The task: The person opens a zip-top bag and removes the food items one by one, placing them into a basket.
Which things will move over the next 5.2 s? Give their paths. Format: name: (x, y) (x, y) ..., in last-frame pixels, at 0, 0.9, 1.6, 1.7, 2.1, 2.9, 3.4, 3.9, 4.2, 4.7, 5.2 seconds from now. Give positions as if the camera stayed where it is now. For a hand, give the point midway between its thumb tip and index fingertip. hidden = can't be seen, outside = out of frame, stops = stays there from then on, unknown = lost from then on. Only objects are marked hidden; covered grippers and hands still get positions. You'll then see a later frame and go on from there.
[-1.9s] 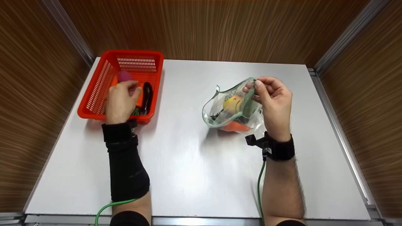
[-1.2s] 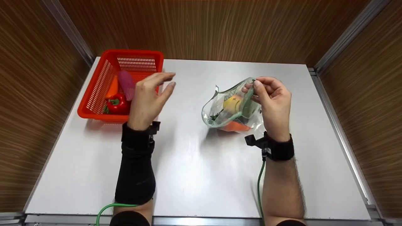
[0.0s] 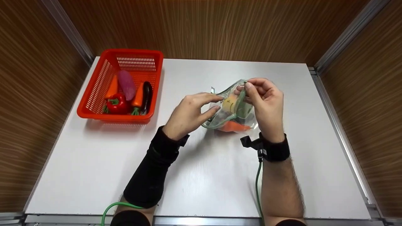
clear zip-top bag with green trim: (231, 109) (228, 111) (222, 115) (221, 115) (220, 118) (219, 114) (221, 111) (225, 109) (225, 109) (225, 109) hidden
orange carrot with green top: (234, 127) (234, 127) (234, 127) (234, 127) (228, 133) (230, 127) (231, 123) (224, 113) (219, 106) (210, 101) hidden
left hand: (225, 102) (219, 111) (215, 121) (212, 121) (207, 123) (209, 111) (213, 111) (214, 108) (210, 104) (200, 98) unknown
right hand: (249, 82) (240, 86) (226, 93) (224, 94) (221, 97) (224, 97) (229, 92) (234, 89) (236, 88) (238, 88) unknown

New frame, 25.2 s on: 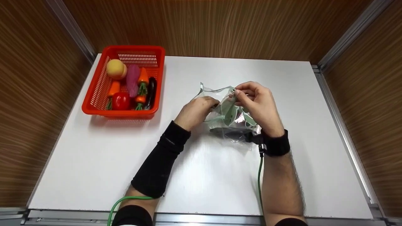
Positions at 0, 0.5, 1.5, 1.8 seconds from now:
dark purple eggplant: (217, 107) (218, 102) (202, 88) hidden
left hand: (220, 106) (216, 99) (192, 85) unknown
right hand: (238, 90) (242, 87) (244, 85) unknown

